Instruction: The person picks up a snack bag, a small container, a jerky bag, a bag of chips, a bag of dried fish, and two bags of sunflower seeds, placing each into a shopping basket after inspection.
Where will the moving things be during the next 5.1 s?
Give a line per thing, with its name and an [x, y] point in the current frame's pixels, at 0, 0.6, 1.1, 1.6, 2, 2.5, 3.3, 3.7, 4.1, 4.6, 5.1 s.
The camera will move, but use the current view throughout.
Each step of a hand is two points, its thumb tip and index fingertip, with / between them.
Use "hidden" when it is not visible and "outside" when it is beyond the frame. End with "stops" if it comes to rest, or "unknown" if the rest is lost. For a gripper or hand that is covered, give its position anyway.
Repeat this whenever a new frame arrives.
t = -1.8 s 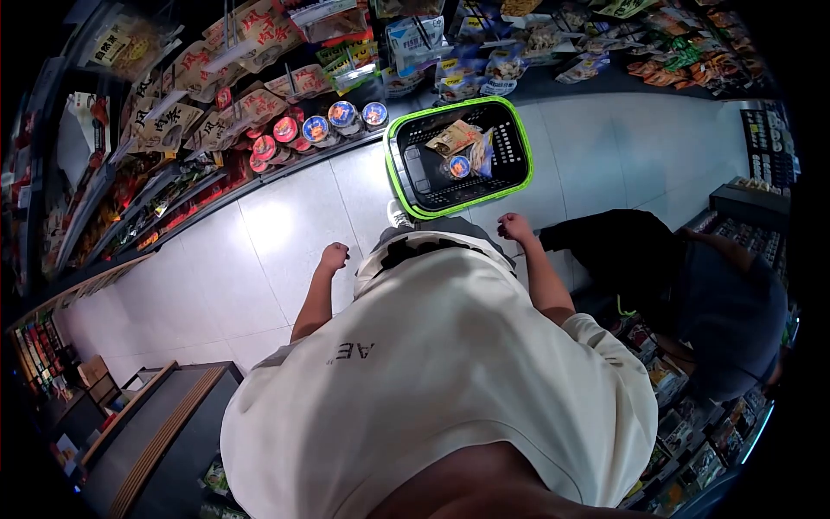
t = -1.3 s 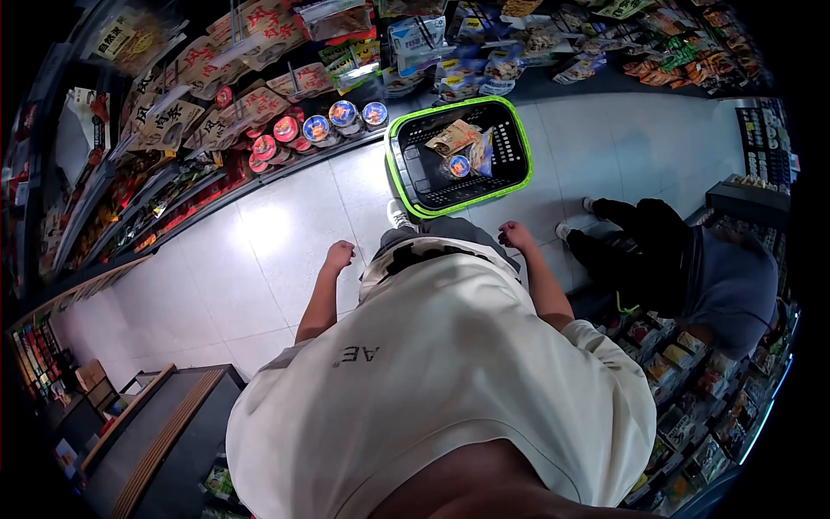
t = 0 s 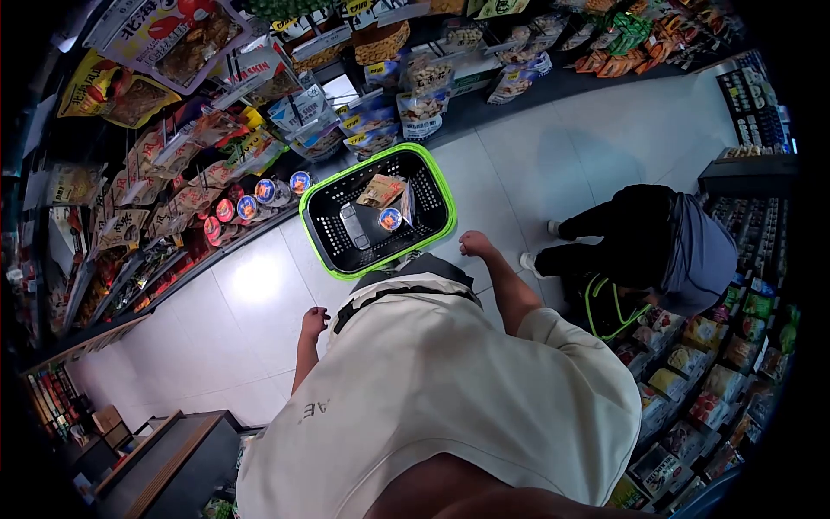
pale green snack bag with black characters: [501, 6] [501, 6] [501, 6] [501, 6] [501, 6] outside [536, 50] [488, 83] [433, 128] [409, 186] [389, 185]
left hand: [323, 308]/[327, 309] [323, 266]/[327, 268] [324, 262]/[328, 265] [383, 216]/[386, 218] [499, 49]/[489, 32] outside [528, 26]/[530, 31] [470, 72]/[470, 80] [406, 129]/[406, 123] [390, 197]/[390, 194] [394, 216]/[392, 215]
right hand: [461, 240]/[458, 243] [471, 240]/[468, 242] [491, 202]/[486, 204] [533, 97]/[526, 96] [560, 9]/[558, 7] outside [577, 16]/[567, 14] [531, 49]/[523, 51] [468, 100]/[465, 97] [424, 161]/[421, 161] [442, 165]/[443, 167]

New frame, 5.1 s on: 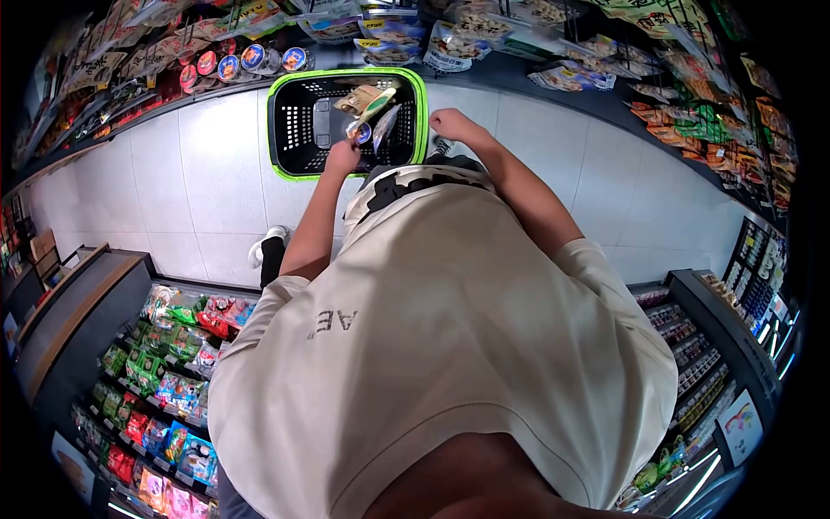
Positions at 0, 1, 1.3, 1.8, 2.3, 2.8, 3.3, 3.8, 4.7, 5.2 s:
black shopping basket with green rim: [346, 123] [346, 123] [350, 123] [346, 123] [348, 122] [378, 122] [425, 124] [487, 134] [542, 146] [581, 158]
pale green snack bag with black characters: [372, 109] [405, 93] [406, 91] [402, 97] [403, 108] [439, 122] [492, 132] [559, 152] [612, 162] [643, 177]
left hand: [356, 148]/[356, 145] [401, 197]/[401, 195] [383, 230]/[383, 229] [379, 238]/[377, 233] [388, 158]/[382, 156] [417, 160]/[417, 161] [464, 164]/[464, 164] [532, 177]/[533, 177] [590, 194]/[587, 193] [631, 195]/[628, 198]
right hand: [433, 123]/[433, 125] [449, 128]/[463, 121] [430, 125]/[444, 124] [420, 132]/[426, 129] [421, 151]/[421, 144] [537, 240]/[535, 241] [583, 268]/[578, 266] [601, 269]/[596, 269] [653, 270]/[649, 271] [679, 270]/[676, 269]

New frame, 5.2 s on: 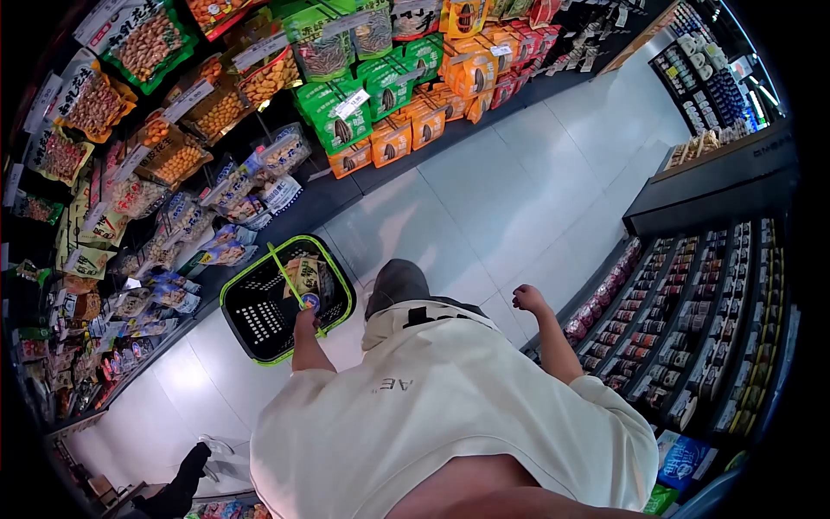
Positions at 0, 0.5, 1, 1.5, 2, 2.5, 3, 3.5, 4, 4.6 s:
black shopping basket with green rim: [288, 298] [350, 254] [416, 195] [443, 190] [484, 167] [530, 124] [547, 110] [555, 107] [575, 97] [588, 88]
pale green snack bag with black characters: [305, 275] [366, 231] [430, 180] [453, 172] [488, 151] [531, 115] [544, 100] [551, 97] [571, 87] [583, 80]
left hand: [313, 306]/[315, 312] [372, 263]/[373, 271] [441, 220]/[437, 219] [473, 216]/[468, 216] [506, 183]/[503, 183] [551, 145]/[547, 142] [561, 115]/[562, 117] [568, 115]/[569, 117] [587, 99]/[582, 101] [599, 90]/[594, 92]
right hand: [516, 293]/[513, 294] [546, 228]/[543, 231] [591, 203]/[588, 207] [615, 169]/[613, 173] [621, 136]/[619, 139] [630, 94]/[628, 97] [630, 101]/[629, 104] [634, 83]/[633, 85] [642, 95]/[641, 98] [642, 90]/[641, 93]

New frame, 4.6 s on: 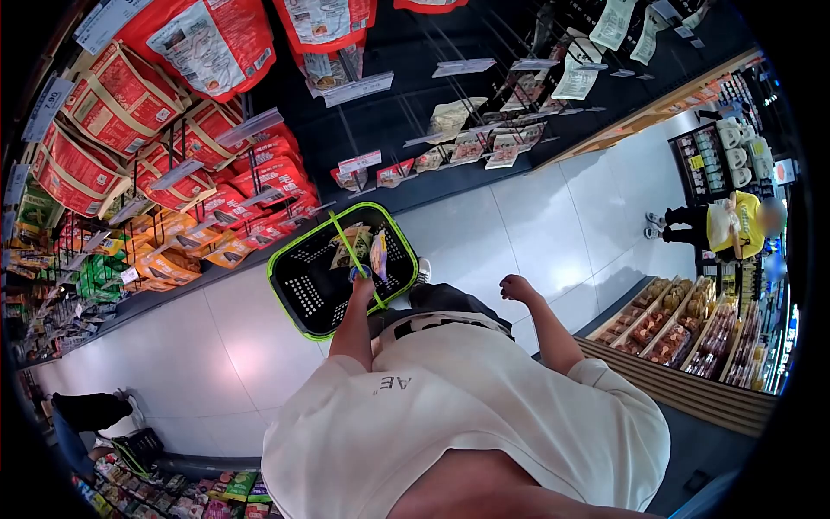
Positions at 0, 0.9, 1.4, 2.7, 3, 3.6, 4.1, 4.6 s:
red sunflower seed bag with white panel: [324, 18] [324, 18] [324, 18] [324, 18] [324, 18] outside outside outside
left hand: [369, 276]/[363, 274] [372, 282]/[369, 278] [337, 315]/[337, 318] [322, 247]/[326, 250] [286, 60]/[281, 44] [312, 18]/[298, 17] [317, 30]/[321, 25] [312, 21]/[319, 13]
right hand: [502, 284]/[500, 286] [495, 296]/[494, 299] [462, 305]/[461, 307] [460, 192]/[455, 197] [434, 47]/[429, 31] [371, 6]/outside [408, 13]/[392, 5] outside

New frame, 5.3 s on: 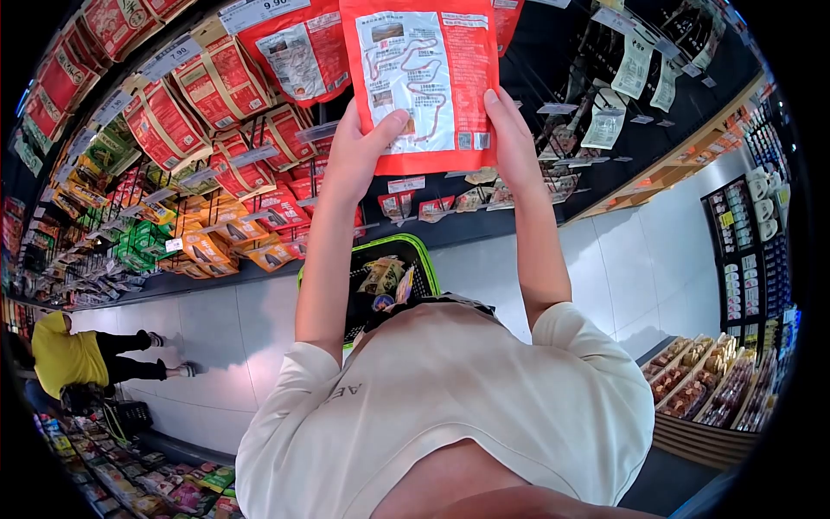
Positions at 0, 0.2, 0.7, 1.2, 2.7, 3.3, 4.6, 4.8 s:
red sunflower seed bag with white panel: [423, 80] [419, 96] [395, 134] [401, 134] [414, 237] [417, 255] [407, 316] [408, 310]
left hand: [402, 114]/[392, 91] [398, 136]/[386, 109] [352, 163]/[360, 149] [343, 163]/[370, 150] [399, 245]/[404, 237] [415, 240]/[418, 238] [385, 295]/[390, 300] [384, 298]/[388, 302]
right hand: [494, 91]/[473, 83] [487, 111]/[468, 100] [452, 156]/[436, 144] [455, 171]/[439, 155] [456, 243]/[448, 238] [463, 232]/[455, 235] [406, 284]/[404, 292] [408, 289]/[409, 295]

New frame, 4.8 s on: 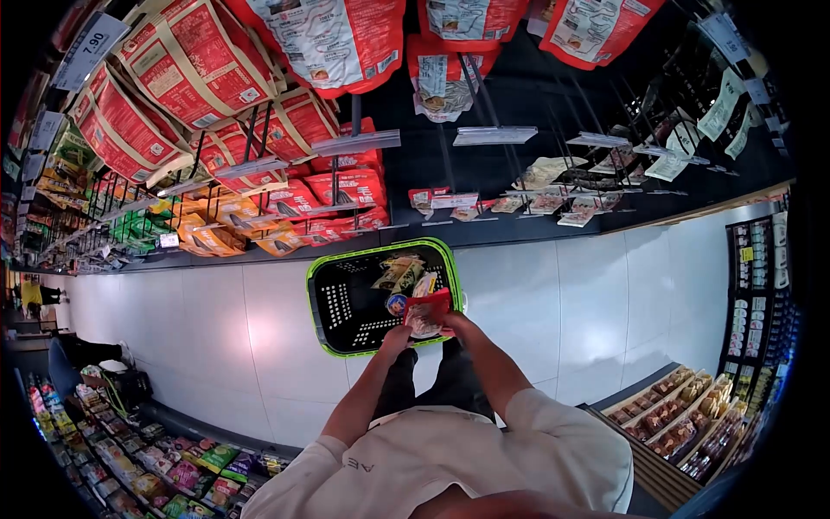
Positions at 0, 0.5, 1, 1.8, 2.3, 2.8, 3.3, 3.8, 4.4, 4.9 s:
red sunflower seed bag with white panel: [427, 314] [368, 294] stops
left hand: [409, 325]/[413, 328] [372, 365]/[371, 367] [369, 353]/[369, 358] [357, 353]/[355, 353] [391, 368]/[391, 359] [408, 381]/[407, 371] [420, 353]/[415, 348] [414, 347]/[413, 340] [397, 347]/[399, 342] [382, 376]/[381, 367]
right hand: [436, 312]/[435, 317] [462, 336]/[459, 338] [486, 353]/[483, 357] [499, 371]/[507, 363] [536, 342]/[536, 342] [561, 340]/[558, 344] [566, 344]/[563, 343] [565, 347]/[562, 346] [555, 345]/[553, 343] [539, 334]/[537, 333]

